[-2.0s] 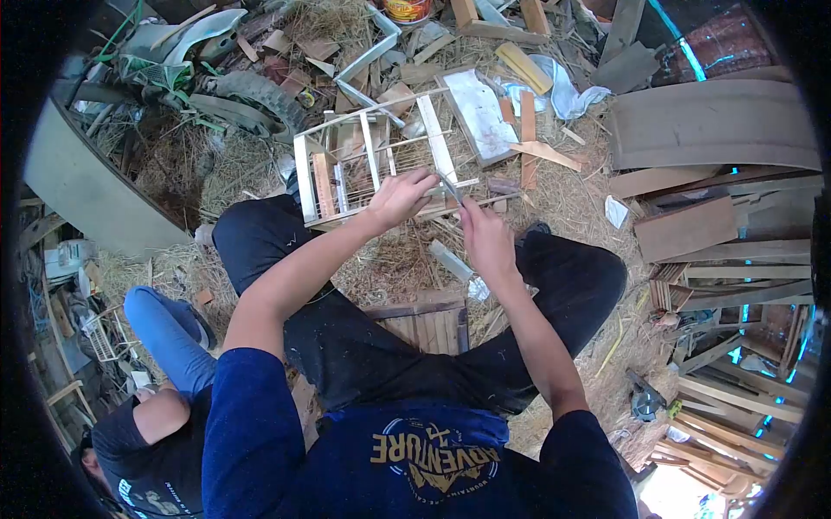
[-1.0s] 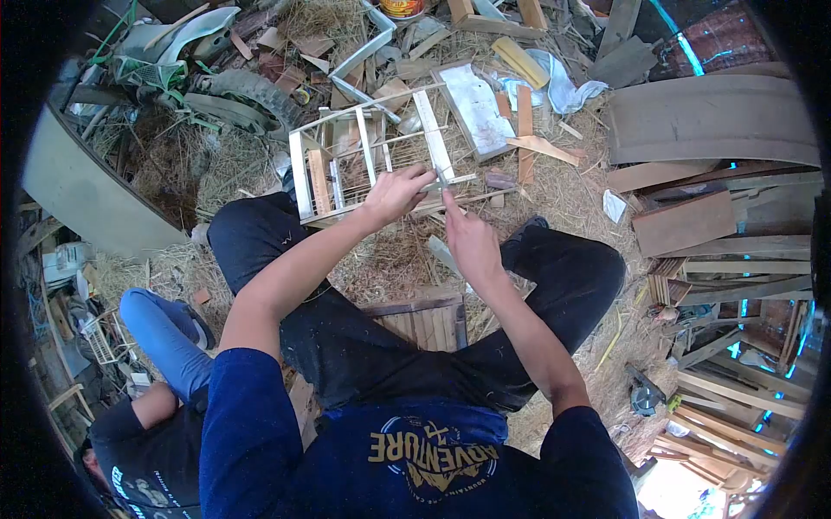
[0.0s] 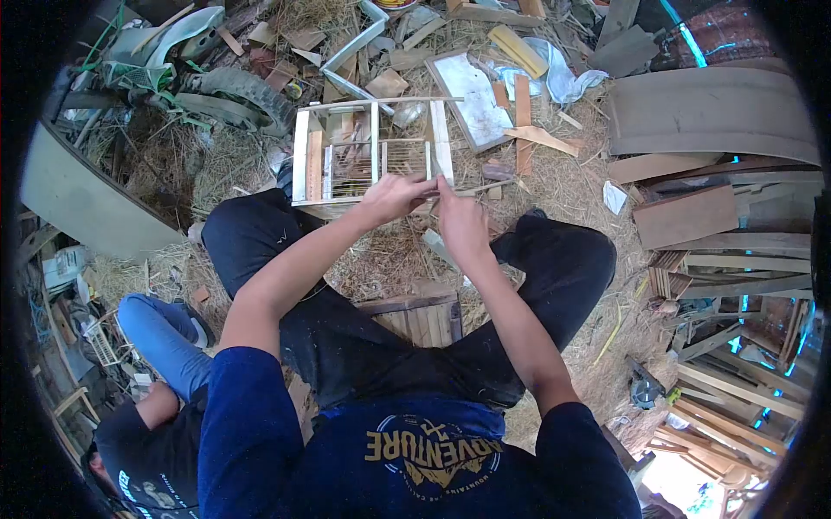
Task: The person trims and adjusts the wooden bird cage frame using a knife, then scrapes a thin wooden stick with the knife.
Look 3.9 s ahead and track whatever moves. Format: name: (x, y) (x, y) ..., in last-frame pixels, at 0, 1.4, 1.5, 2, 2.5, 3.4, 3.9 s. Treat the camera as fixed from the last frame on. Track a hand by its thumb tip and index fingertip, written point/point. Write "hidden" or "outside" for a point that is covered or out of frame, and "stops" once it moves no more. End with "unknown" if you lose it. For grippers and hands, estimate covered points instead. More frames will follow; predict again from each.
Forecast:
knife with dark handle: (444, 189) (440, 181) (440, 180) (453, 170) (472, 168) (479, 161) (482, 162)
left hand: (423, 201)/(433, 185) (422, 192)/(429, 172) (422, 192)/(429, 173) (427, 189)/(434, 169) (426, 187)/(428, 170) (408, 182)/(430, 162) (410, 184)/(432, 166)
right hand: (447, 204)/(445, 176) (443, 207)/(444, 179) (443, 204)/(443, 176) (451, 182)/(451, 162) (449, 176)/(466, 167) (457, 170)/(473, 156) (462, 171)/(473, 163)

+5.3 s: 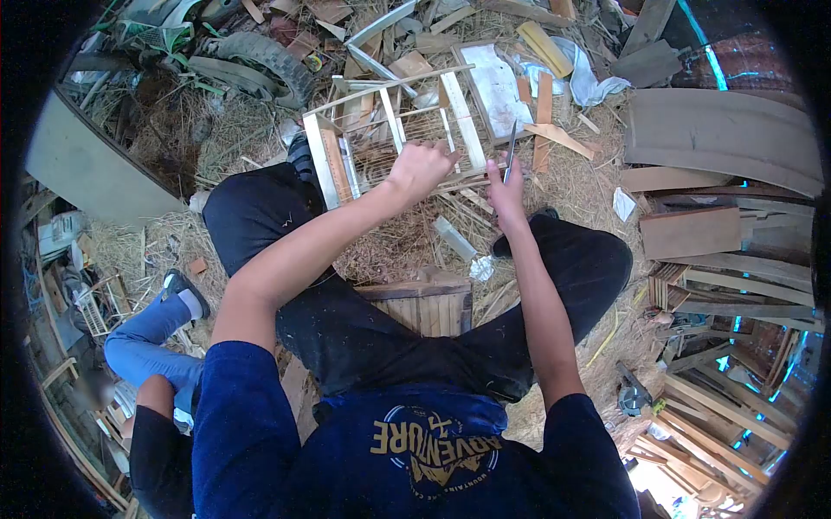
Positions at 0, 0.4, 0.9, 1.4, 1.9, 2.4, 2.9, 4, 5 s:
knife with dark handle: (510, 156) (510, 157) (509, 154) (490, 158) stops
left hand: (440, 170)/(453, 154) (435, 169)/(452, 155) (438, 173)/(459, 155) (430, 177)/(460, 161) (437, 177)/(463, 163) (458, 160)/(463, 155) (457, 165)/(467, 161) (454, 167)/(463, 161) (452, 159)/(457, 154)
right hand: (488, 162)/(503, 154) (489, 163)/(502, 154) (488, 161)/(509, 149) (473, 164)/(491, 145) (473, 166)/(490, 147) (473, 163)/(488, 146) stops

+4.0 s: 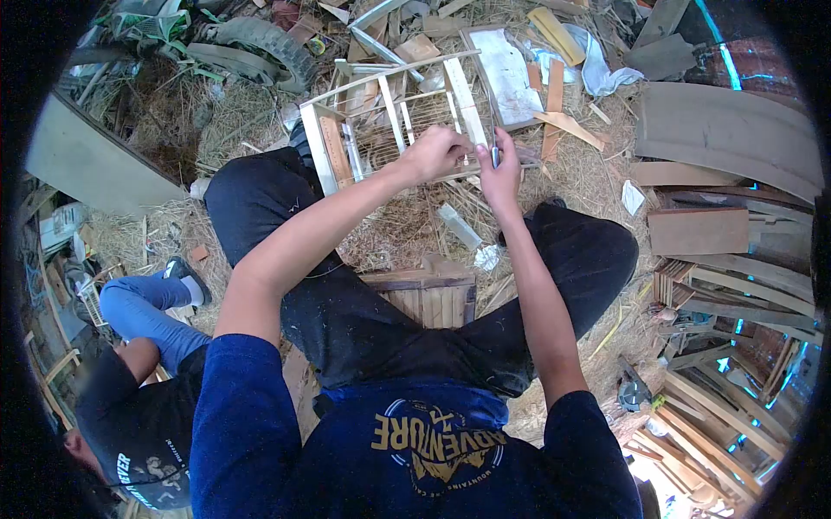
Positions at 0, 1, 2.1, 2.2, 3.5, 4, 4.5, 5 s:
wooden bird cage frame: (393, 125) (394, 125) (398, 125) (398, 126) (412, 129) stops
left hand: (460, 156)/(470, 149) (458, 147)/(464, 143) (465, 154)/(469, 150) (464, 152)/(467, 147) (477, 161)/(478, 161) stops
right hand: (479, 146)/(494, 129) (479, 147)/(495, 132) (483, 148)/(498, 134) (484, 148)/(498, 134) (495, 154)/(498, 149) stops

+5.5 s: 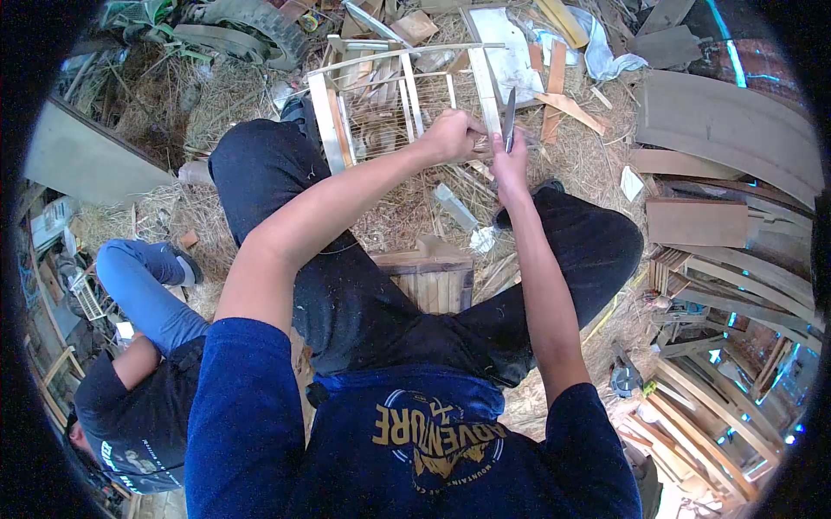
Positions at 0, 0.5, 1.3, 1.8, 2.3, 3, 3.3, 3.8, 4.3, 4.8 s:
left hand: (474, 137)/(485, 132) (477, 138)/(483, 132) (476, 137)/(476, 134) (465, 134)/(463, 134) (463, 138)/(462, 136) (450, 135)/(447, 133) (446, 137)/(444, 136) (444, 138)/(443, 137) (447, 135)/(445, 133) (438, 140)/(437, 136)

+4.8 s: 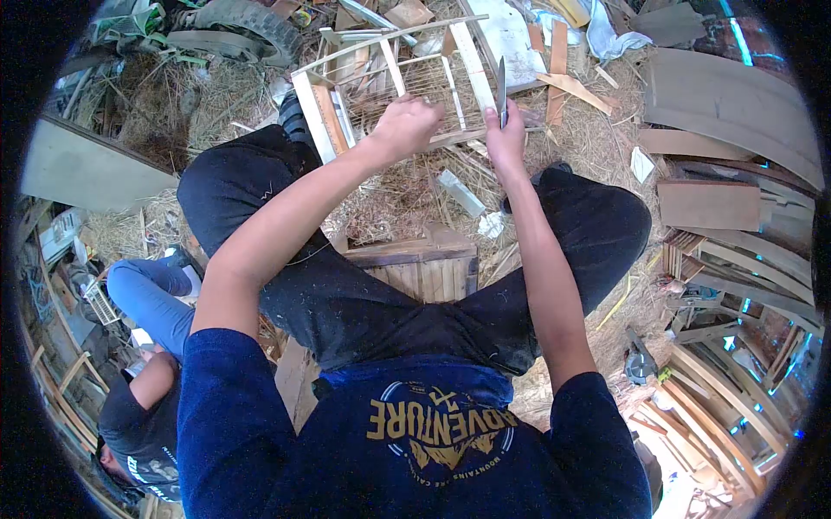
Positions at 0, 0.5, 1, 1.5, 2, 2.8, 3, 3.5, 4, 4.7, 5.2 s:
wooden bird cage frame: (393, 92) (394, 90) (394, 91) (394, 91) (397, 93) (394, 95) (403, 94) (413, 98) (424, 110) (415, 130) (407, 86)
knife with dark handle: (503, 97) (503, 95) (502, 95) (504, 95) (504, 99) (497, 105) (505, 111) (510, 125) (502, 142) (498, 148) (504, 97)
left hand: (434, 125)/(433, 121) (429, 126)/(441, 114) (424, 130)/(430, 121) (435, 126)/(437, 118) (432, 155)/(457, 123) (412, 109)/(404, 121) (419, 115)/(400, 114) (429, 112)/(410, 107) (437, 127)/(419, 118) (425, 155)/(409, 146) (425, 92)/(414, 97)
right hand: (489, 109)/(497, 101) (488, 106)/(497, 97) (488, 109)/(496, 102) (490, 108)/(497, 98) (490, 112)/(497, 103) (486, 117)/(490, 112) (498, 131)/(499, 124) (515, 140)/(515, 130) (508, 150)/(513, 141) (497, 155)/(502, 144) (497, 115)/(511, 90)

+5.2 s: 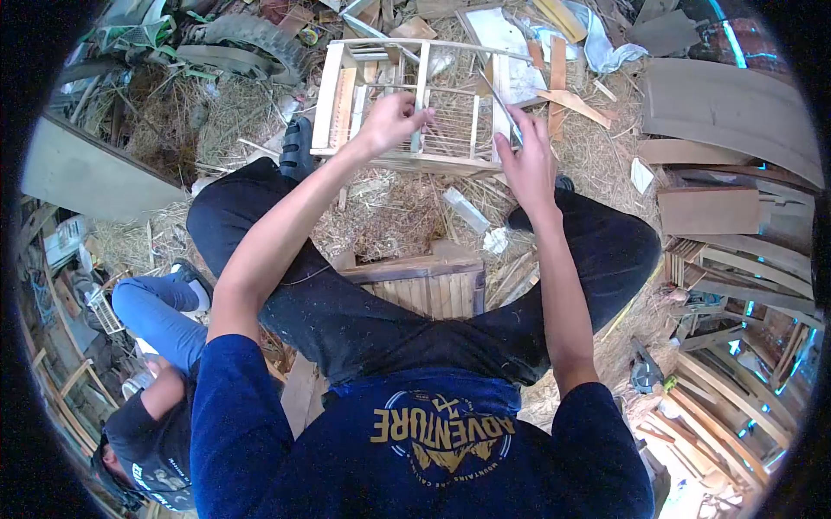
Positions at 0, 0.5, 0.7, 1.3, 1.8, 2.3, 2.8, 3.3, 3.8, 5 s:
wooden bird cage frame: (415, 106) (427, 100) (448, 86) (500, 139) (509, 177) (586, 156) (580, 164) (570, 152) (553, 157) (549, 192)
knife with dark handle: (508, 115) (535, 124) (556, 135) (604, 193) (592, 168) (667, 217) (649, 218) (627, 200) (590, 201) (634, 207)
left hand: (433, 112)/(421, 116) (432, 97)/(417, 123) (461, 95)/(436, 107) (493, 143)/(475, 138) (482, 190)/(490, 174) (469, 162)/(443, 110) (512, 157)/(501, 119) (499, 150)/(488, 110) (533, 189)/(530, 158) (489, 149)/(484, 122)
right hand: (502, 133)/(514, 109) (507, 157)/(524, 124) (524, 165)/(551, 128) (602, 201)/(641, 177) (573, 179)/(563, 178) (655, 207)/(636, 222) (640, 209)/(619, 216) (627, 186)/(632, 174) (579, 184)/(582, 173) (630, 198)/(616, 193)

